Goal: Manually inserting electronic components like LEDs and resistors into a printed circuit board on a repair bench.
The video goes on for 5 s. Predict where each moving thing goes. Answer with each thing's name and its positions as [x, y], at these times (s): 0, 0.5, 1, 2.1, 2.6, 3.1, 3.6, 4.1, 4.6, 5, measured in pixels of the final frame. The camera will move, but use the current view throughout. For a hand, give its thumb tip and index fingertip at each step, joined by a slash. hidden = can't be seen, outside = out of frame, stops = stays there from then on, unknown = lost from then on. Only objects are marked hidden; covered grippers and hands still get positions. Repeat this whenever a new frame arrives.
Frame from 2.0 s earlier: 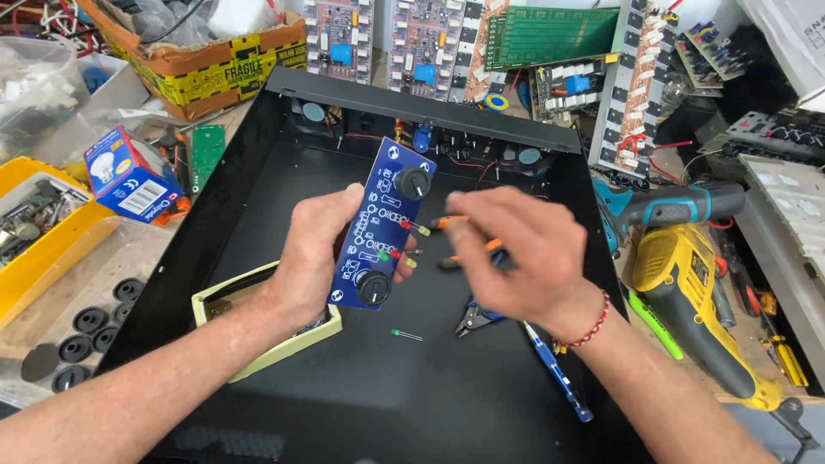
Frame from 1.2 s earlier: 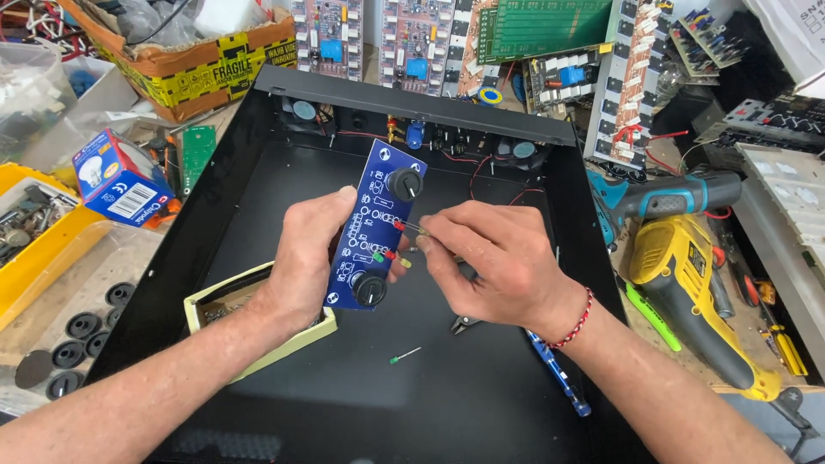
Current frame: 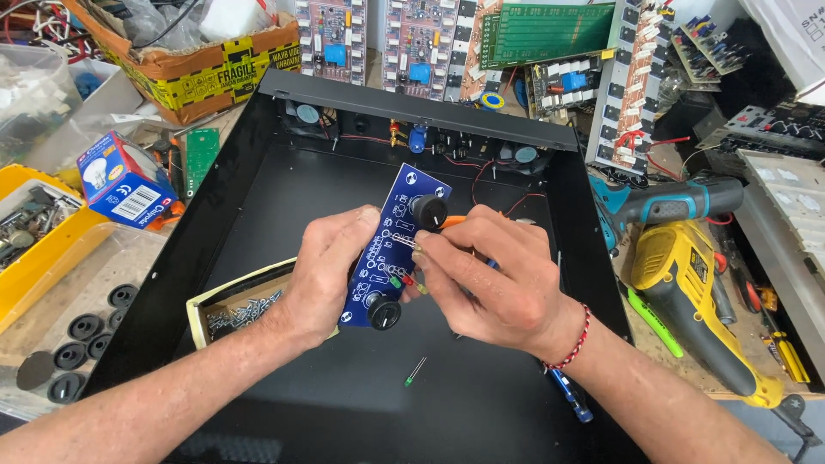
blue circuit board with two knobs: [393, 247] [395, 248] [395, 248] [396, 250] [395, 250] [401, 254] [397, 253] [387, 238] stops
yellow LED: [415, 244] [413, 250] [409, 251] [411, 253] [416, 246] [417, 252] [410, 250] [398, 234] stops
yellow LED: [421, 289] hidden hidden hidden [421, 292] [419, 288] [417, 284] [415, 279] [414, 270] [416, 271]
left hand: [376, 210]/[411, 242] [380, 218]/[403, 247] [380, 217]/[397, 252] [383, 215]/[404, 255] [386, 220]/[409, 249] [388, 224]/[408, 262] [389, 220]/[404, 260] [367, 199]/[408, 235] stops
right hand: [419, 252]/[423, 239] [416, 259]/[421, 246] [421, 260]/[417, 252] [422, 261]/[418, 251] [429, 255]/[424, 243] [425, 263]/[427, 253] [418, 264]/[421, 250] [453, 235]/[445, 233] [410, 275]/[425, 269] [419, 281]/[430, 267]

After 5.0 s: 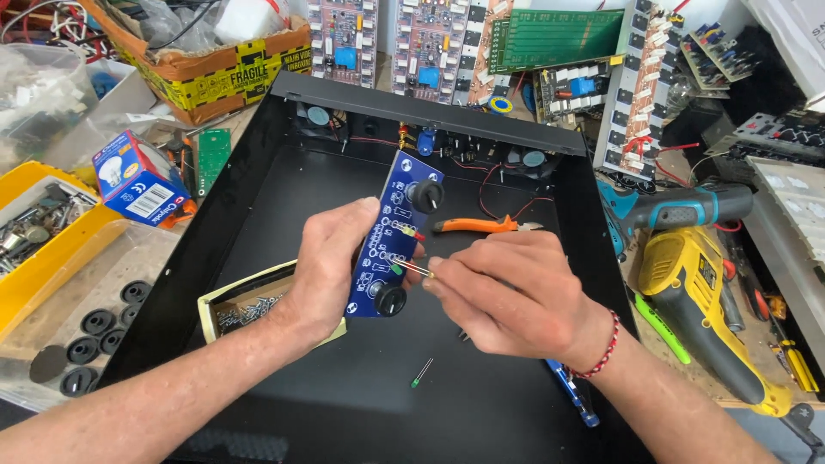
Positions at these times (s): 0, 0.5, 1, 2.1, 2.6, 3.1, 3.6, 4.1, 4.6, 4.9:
blue circuit board with two knobs: [392, 236] [401, 244] [403, 245] [409, 247] [380, 212] [370, 201] [363, 200] [373, 212] [382, 224] [383, 223]
yellow LED: [409, 231] [416, 241] [419, 245] [424, 252] [388, 210] [378, 197] [373, 192] [376, 202] [383, 216] [382, 217]
yellow LED: [427, 272] [419, 273] [414, 279] [406, 284] [378, 248] [370, 237] [367, 232] [364, 242] [370, 258] [369, 257]
clear LED: hidden hidden hidden hidden [420, 260] [413, 256] [404, 249] [443, 227] [451, 220] [446, 218]
left hand: [372, 198]/[412, 234] [385, 210]/[413, 242] [385, 212]/[415, 245] [389, 217]/[404, 252] [351, 180]/[393, 221] [338, 168]/[385, 207] [335, 162]/[383, 204] [342, 172]/[398, 209] [350, 182]/[409, 223] [350, 183]/[410, 220]
right hand: [430, 282]/[440, 269] [419, 281]/[427, 265] [415, 284]/[424, 272] [406, 293]/[412, 274] [442, 316]/[448, 321] [429, 255]/[442, 263] [421, 249]/[415, 248] [455, 232]/[449, 228] [459, 232]/[455, 226] [454, 231]/[452, 221]

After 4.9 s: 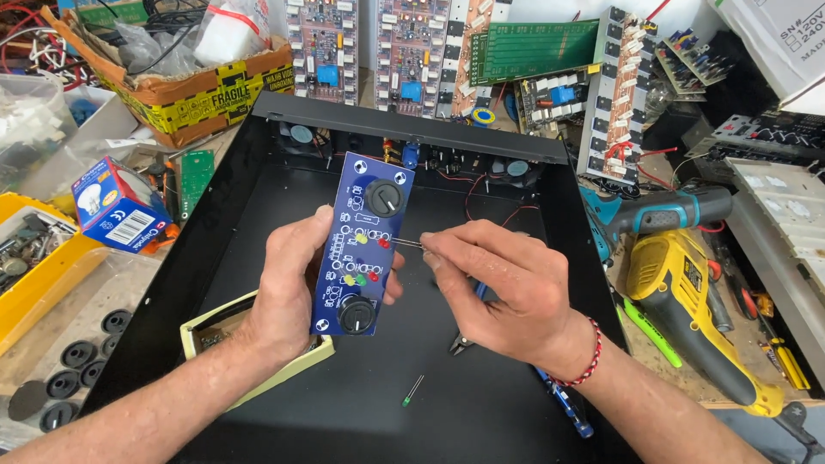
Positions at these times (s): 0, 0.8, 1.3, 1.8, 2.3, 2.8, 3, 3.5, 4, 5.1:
blue circuit board with two knobs: [362, 245] [363, 248] [364, 249] [366, 249] [367, 252] [369, 256] stops
yellow LED: [361, 238] [364, 239] [366, 239] [373, 242] [377, 243] [374, 243] [378, 247] stops
yellow LED: [349, 280] [353, 280] [354, 281] [360, 283] [365, 282] [362, 285] [364, 289] [368, 293] stops
clear LED: [418, 244] [412, 246] [412, 247] [406, 254] [406, 257] [408, 252] [410, 254] [414, 259] [415, 257] [407, 262]
left hand: [326, 207]/[391, 240] [330, 209]/[392, 246] [332, 210]/[393, 247] [339, 211]/[391, 253] [345, 215]/[390, 254] [342, 214]/[400, 254] [346, 216]/[403, 258] [350, 219]/[406, 267] [345, 218]/[406, 260] [342, 219]/[403, 267]
right hand: [433, 251]/[430, 241] [432, 250]/[428, 240] [431, 252]/[431, 242] [430, 267]/[422, 252] [428, 266]/[420, 254] [426, 258]/[422, 247] [432, 254]/[424, 248] [430, 259]/[425, 256] [436, 257]/[433, 254] [430, 269]/[420, 260]

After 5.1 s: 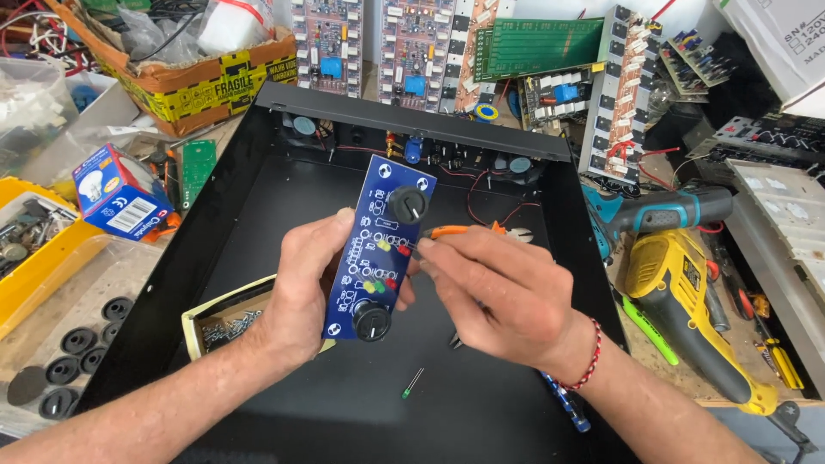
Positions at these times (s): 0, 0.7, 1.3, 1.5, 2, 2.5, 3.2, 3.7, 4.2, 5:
blue circuit board with two knobs: [378, 249] [371, 242] [334, 200] [334, 198] [339, 208] [363, 236] [365, 238] [367, 239] [377, 247] [381, 248]
yellow LED: [384, 245] [377, 231] [340, 190] [342, 187] [338, 193] [360, 226] [365, 230] [367, 225] [383, 240] [388, 244]
yellow LED: [369, 286] [365, 272] [336, 229] [337, 227] [330, 235] [350, 270] [355, 272] [357, 267] [370, 280] [375, 284]
clear LED: [418, 250] [409, 240] [371, 198] [371, 194] [374, 199] [402, 234] [405, 236] [404, 234] [416, 247] [419, 251]
clear LED: hidden hidden hidden hidden [419, 249] [432, 247] [433, 256] [422, 268] [419, 282] [422, 282]
left hand: [350, 209]/[408, 259] [340, 201]/[398, 244] [296, 169]/[359, 197] [299, 164]/[361, 203] [298, 170]/[366, 200] [327, 196]/[399, 227] [330, 196]/[399, 234] [334, 200]/[400, 233] [349, 205]/[403, 249] [356, 212]/[399, 248]
right hand: [436, 260]/[427, 251] [439, 239]/[427, 223] [369, 274]/[355, 238] [379, 279]/[366, 259] [433, 257]/[433, 245] [445, 257]/[449, 251] [450, 261]/[447, 268] [453, 278]/[436, 270] [443, 288]/[438, 285] [436, 292]/[439, 280]

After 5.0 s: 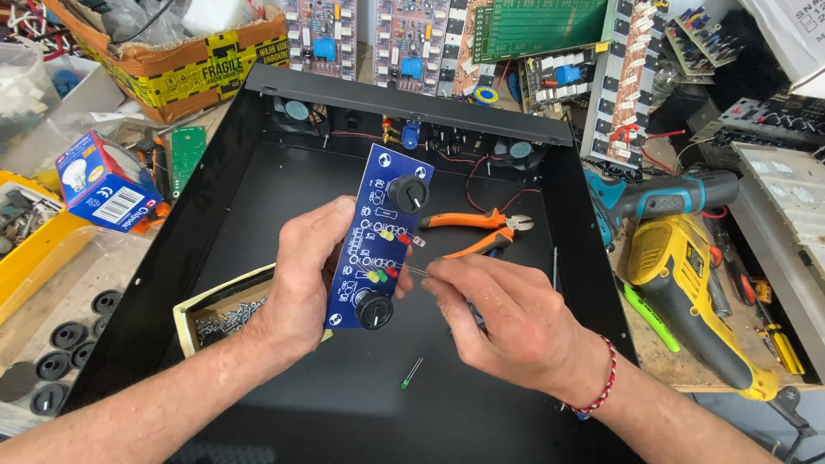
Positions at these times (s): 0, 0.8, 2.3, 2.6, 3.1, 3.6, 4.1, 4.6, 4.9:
blue circuit board with two knobs: [379, 238] [382, 240] [382, 240] [383, 241] [383, 245] [388, 248] stops
yellow LED: [387, 235] [387, 233] [389, 233] [391, 232] [401, 242] stops
yellow LED: [374, 276] [375, 274] [375, 272] [378, 273] [386, 284] stops
clear LED: [419, 241] [420, 242] [420, 241] [422, 242] [425, 253] stops
clear LED: [423, 273] [421, 271] [417, 267] [415, 271] [420, 290] [419, 290] [422, 285] [422, 277] [417, 278]
left hand: [353, 201]/[399, 238] [354, 201]/[408, 238] [357, 201]/[405, 242] [358, 201]/[409, 247] [366, 213]/[398, 251] [372, 214]/[399, 246] [366, 212]/[395, 252] [373, 216]/[402, 255] [370, 213]/[401, 259]
right hand: [437, 283]/[440, 272] [433, 285]/[439, 267] [427, 283]/[429, 270] [431, 288]/[433, 271] [424, 300]/[434, 285] [424, 297]/[429, 279] [426, 284]/[435, 267] stops

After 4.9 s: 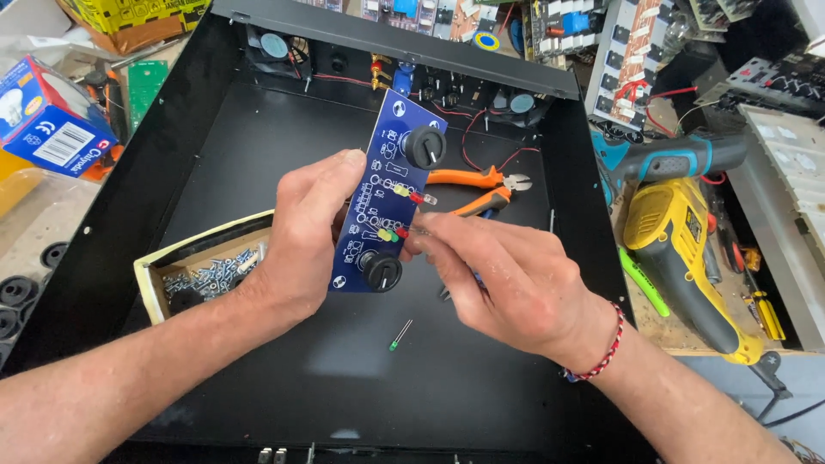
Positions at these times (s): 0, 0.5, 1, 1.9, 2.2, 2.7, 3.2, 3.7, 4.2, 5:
blue circuit board with two knobs: [387, 193] [381, 185] [379, 186] [380, 191] [375, 193] [383, 191] [394, 215] [390, 200] [388, 219] [368, 248]
yellow LED: [401, 191] [393, 180] [392, 180] [394, 185] [386, 182] [383, 188] [406, 246] [393, 187] hidden hidden
yellow LED: [384, 235] [378, 226] [375, 229] [378, 233] [374, 228] [371, 237] [390, 287] [384, 232] hidden hidden
clear LED: [429, 200] [426, 190] [425, 189] [425, 195] [418, 192] [427, 193] [445, 222] [430, 194] hidden hidden
clear LED: [416, 228] [413, 226] [413, 224] [409, 232] [403, 232] [412, 233] [423, 251] [419, 229] hidden hidden
left hand: [363, 151]/[397, 208] [349, 141]/[410, 186] [348, 146]/[402, 198] [347, 152]/[394, 203] [344, 152]/[377, 201] [344, 147]/[381, 207] [340, 196]/[403, 182] [353, 161]/[364, 211] [370, 206]/[376, 217] [359, 222]/[350, 229]
right hand: [427, 241]/[428, 222] [433, 241]/[430, 230] [429, 246]/[429, 232] [415, 249]/[415, 237] [419, 239]/[412, 230] [416, 245]/[422, 228] [435, 247]/[435, 247] [420, 234]/[419, 224] [504, 176]/[502, 166] [489, 183]/[493, 178]

